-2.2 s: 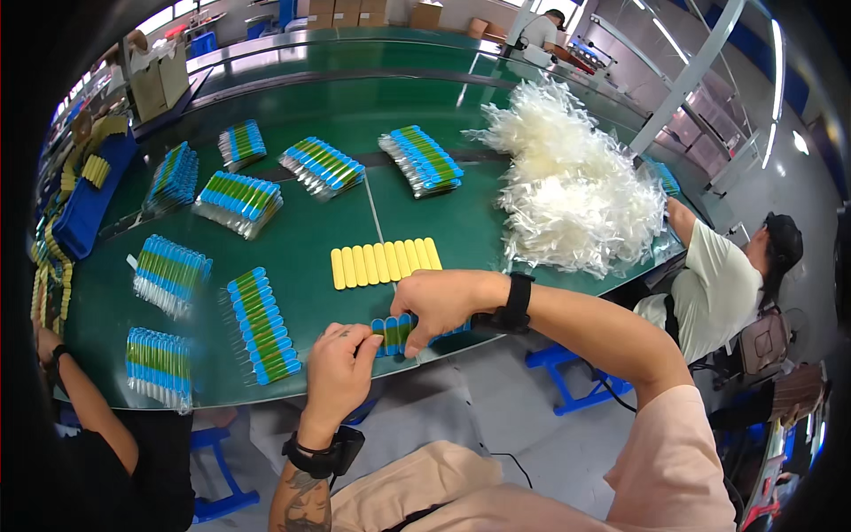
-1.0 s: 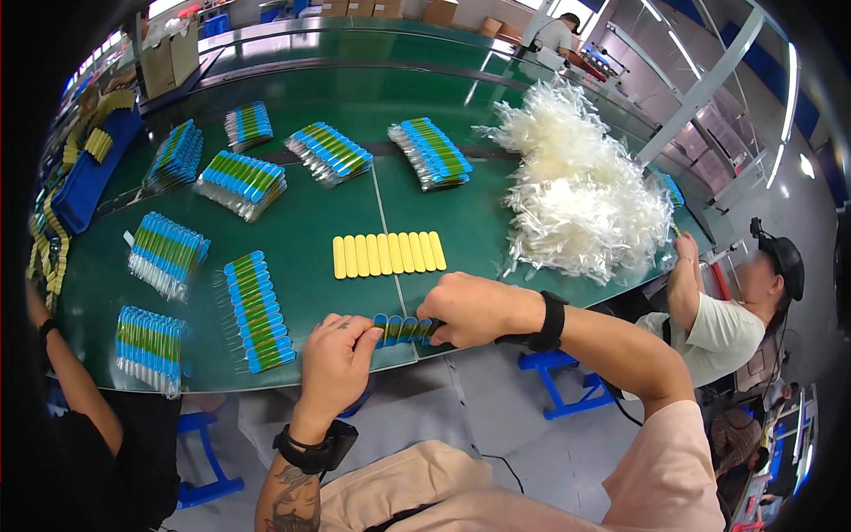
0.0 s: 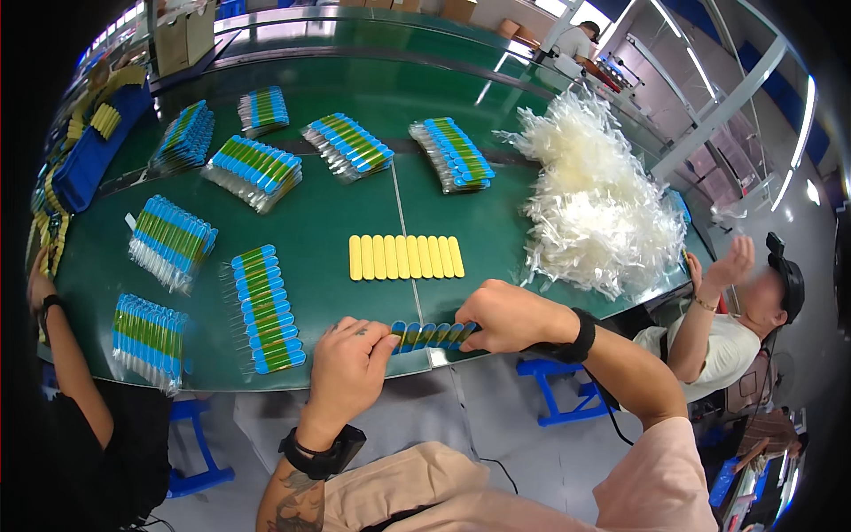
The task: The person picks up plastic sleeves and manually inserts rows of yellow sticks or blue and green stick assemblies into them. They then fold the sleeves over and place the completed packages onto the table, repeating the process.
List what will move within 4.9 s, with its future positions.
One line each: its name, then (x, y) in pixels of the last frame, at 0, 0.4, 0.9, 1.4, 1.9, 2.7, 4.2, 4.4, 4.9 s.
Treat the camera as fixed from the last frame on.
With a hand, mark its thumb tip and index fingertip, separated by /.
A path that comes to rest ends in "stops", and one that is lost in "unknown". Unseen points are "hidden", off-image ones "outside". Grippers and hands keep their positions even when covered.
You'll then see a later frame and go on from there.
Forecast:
strip of blue-green sticks with yellow backs: (428, 336) (432, 333) (432, 330) (435, 341) (433, 339) (427, 339) (404, 258) stops
clear plastic film strip: hidden (447, 354) (447, 354) hidden hidden hidden (688, 195) hidden hidden
left hand: (390, 339)/(384, 341) (390, 336)/(383, 341) (390, 333)/(379, 343) (386, 333)/(379, 341) (387, 367)/(399, 338) (361, 352)/(363, 314) (385, 342)/(376, 312) (389, 348)/(383, 325) (283, 395)/(271, 375)
right hand: (467, 348)/(467, 333) (474, 340)/(473, 328) (454, 320)/(462, 315) (436, 316)/(461, 316) (482, 346)/(473, 324) (483, 327)/(479, 310) (688, 198)/(680, 208) (653, 191)/(656, 193) (494, 342)/(496, 311)

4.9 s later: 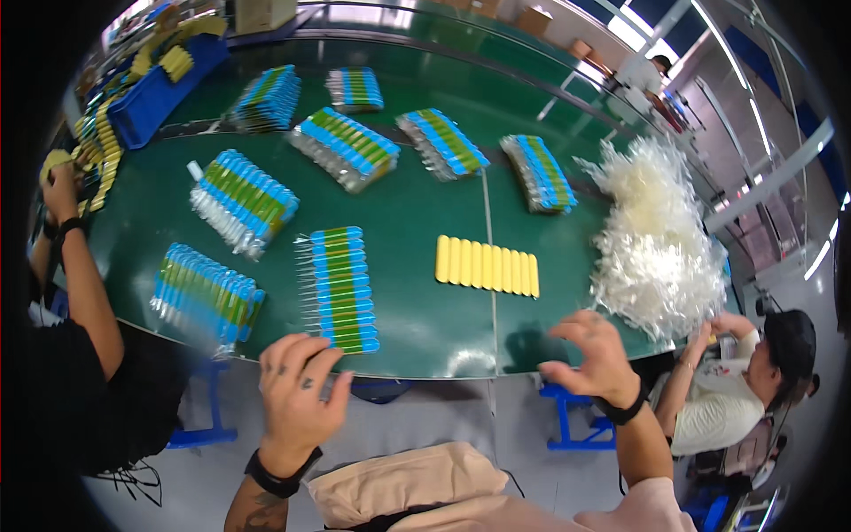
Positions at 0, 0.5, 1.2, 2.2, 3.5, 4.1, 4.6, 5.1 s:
strip of blue-green sticks with yellow backs: (343, 290) (343, 290) (343, 294) (367, 306) (526, 456) (505, 386) (509, 380) (500, 392)
clear plastic film strip: (307, 290) (307, 290) (306, 289) (331, 296) hidden (513, 349) (509, 349) hidden
left hand: (343, 379)/(338, 357) (340, 369)/(338, 335) (347, 361)/(344, 338) (357, 361)/(356, 331) (480, 454)/(486, 403) (449, 399)/(473, 389) (443, 407)/(458, 396) (450, 357)/(438, 305)
right hand: (555, 362)/(563, 334) (562, 374)/(561, 373) (611, 315)/(632, 280) (388, 348)/(390, 337) (565, 459)/(559, 437) (558, 388)/(551, 386) (570, 343)/(575, 324) (466, 360)/(474, 351)

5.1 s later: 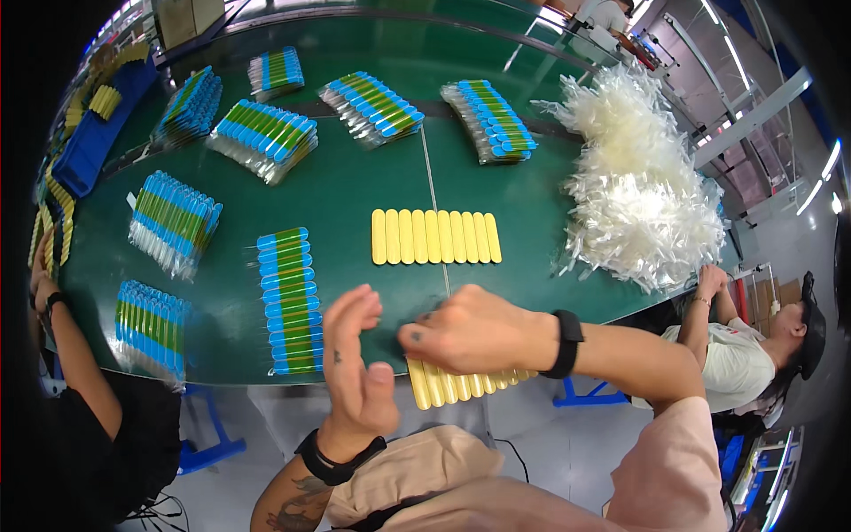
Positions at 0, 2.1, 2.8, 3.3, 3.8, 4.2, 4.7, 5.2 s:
strip of blue-green sticks with yellow backs: (465, 380) (445, 325) (446, 329) (450, 324) (452, 326) (454, 328) (452, 334) (459, 331)
left hand: (384, 359)/(370, 294) (411, 326)/(406, 328) (413, 327)/(406, 332) (407, 328)/(401, 333) stops
right hand: (421, 348)/(428, 337) (438, 342)/(438, 320) (459, 352)/(462, 327) (475, 337)/(483, 314) (492, 333)/(492, 313) (487, 340)/(482, 323) (483, 338)/(485, 319) (503, 338)/(507, 318)

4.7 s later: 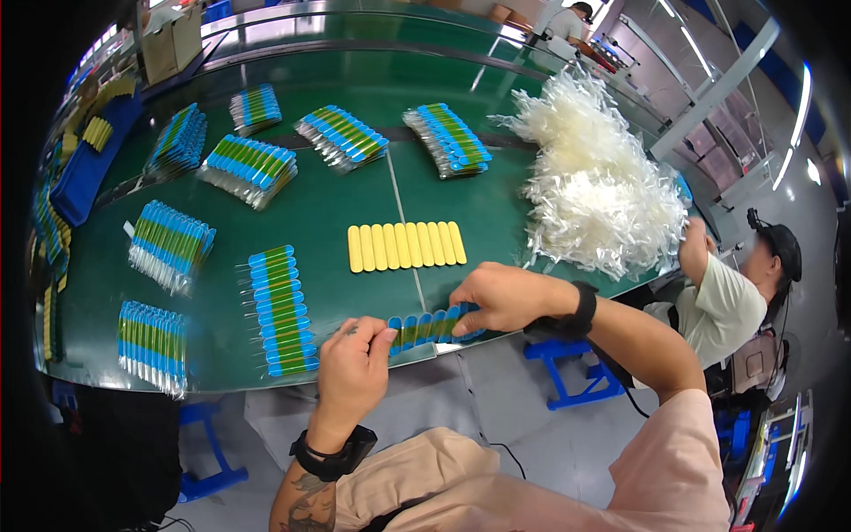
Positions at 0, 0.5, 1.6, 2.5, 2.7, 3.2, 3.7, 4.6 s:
strip of blue-green sticks with yellow backs: (431, 329) (436, 325) (432, 328) (406, 318) (407, 317) (407, 323) (426, 313) (456, 417)
left hand: (389, 330)/(385, 336) (392, 330)/(387, 335) (383, 330)/(379, 335) (347, 307)/(343, 325) (345, 303)/(347, 312) (344, 303)/(349, 294) (376, 341)/(375, 319) (368, 405)/(383, 400)
right hand: (460, 331)/(461, 315) (479, 330)/(481, 312) (457, 327)/(462, 320) (449, 335)/(447, 310) (445, 333)/(449, 312) (414, 309)/(427, 295) (458, 326)/(461, 304) (496, 402)/(480, 388)

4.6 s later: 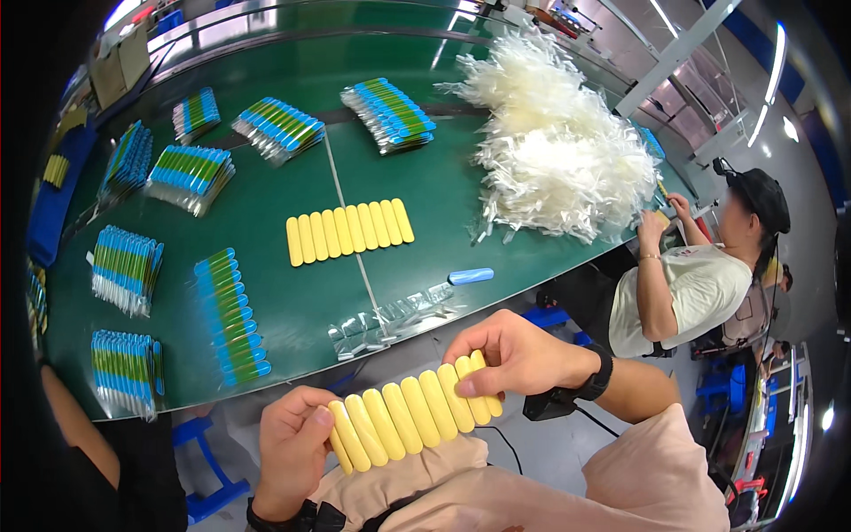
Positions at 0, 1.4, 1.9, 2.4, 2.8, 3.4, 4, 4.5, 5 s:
strip of blue-green sticks with yellow backs: (415, 412) (348, 228) stops
strip of blue-green sticks with yellow backs: (231, 319) (231, 319) (231, 319) (231, 319) (231, 319) (261, 346) (422, 460) (386, 358) (388, 355)
clear plastic film strip: (394, 321) (394, 321) (322, 337) (683, 62) hidden hidden hidden hidden hidden
clear plastic film strip: hidden hidden (193, 330) (193, 330) (193, 330) (227, 358) (306, 340) (374, 322) (377, 324)
left hand: (321, 407)/(337, 400) (322, 290)/(305, 237) (315, 299)/(321, 276) (349, 321)/(337, 288) (379, 353)/(368, 327) (298, 408)/(298, 403) (385, 481)/(375, 453) (325, 386)/(341, 366) (324, 400)/(331, 378)
right hand: (458, 392)/(440, 377) (396, 325)/(375, 247) (349, 339)/(359, 330) (669, 45)/(661, 55) (532, 180)/(542, 168) (326, 423)/(311, 403) (445, 466)/(424, 461) (464, 342)/(438, 335) (469, 289)/(468, 271)

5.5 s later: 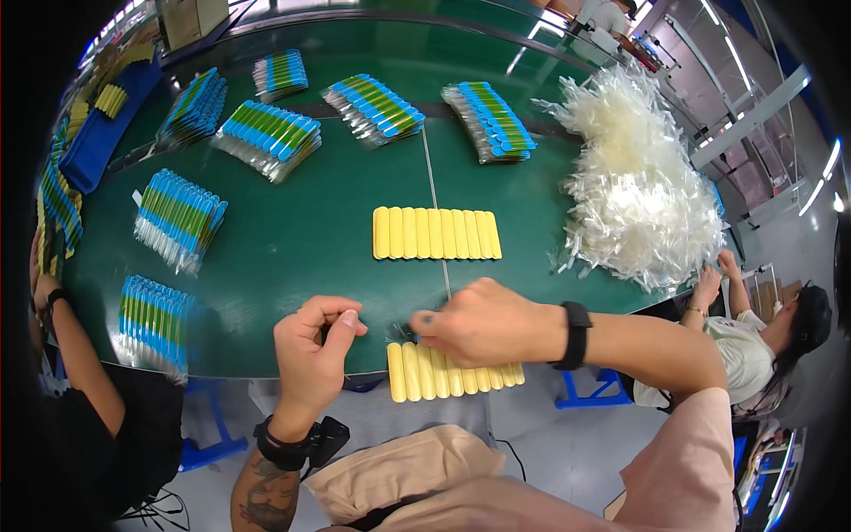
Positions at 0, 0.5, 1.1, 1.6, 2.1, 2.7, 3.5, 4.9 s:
strip of blue-green sticks with yellow backs: (455, 372) (455, 372) (431, 323) (418, 324) (410, 319) (409, 322) (416, 323) (438, 326)
small blue scraper stick: (529, 312) (518, 324) (548, 295) (548, 295) (548, 295) hidden hidden hidden
left hand: (344, 313)/(354, 308) (343, 319)/(347, 302) (390, 315)/(383, 315) (394, 319)/(386, 321) (391, 317)/(384, 319) (392, 326)/(387, 323) (401, 337)/(391, 333) (398, 329)/(393, 327)
right hand: (431, 340)/(431, 325) (523, 330)/(536, 323) (423, 339)/(424, 304) (417, 343)/(420, 326) (409, 329)/(412, 315) (413, 321)/(406, 311) (418, 344)/(416, 323) (452, 342)/(456, 321)

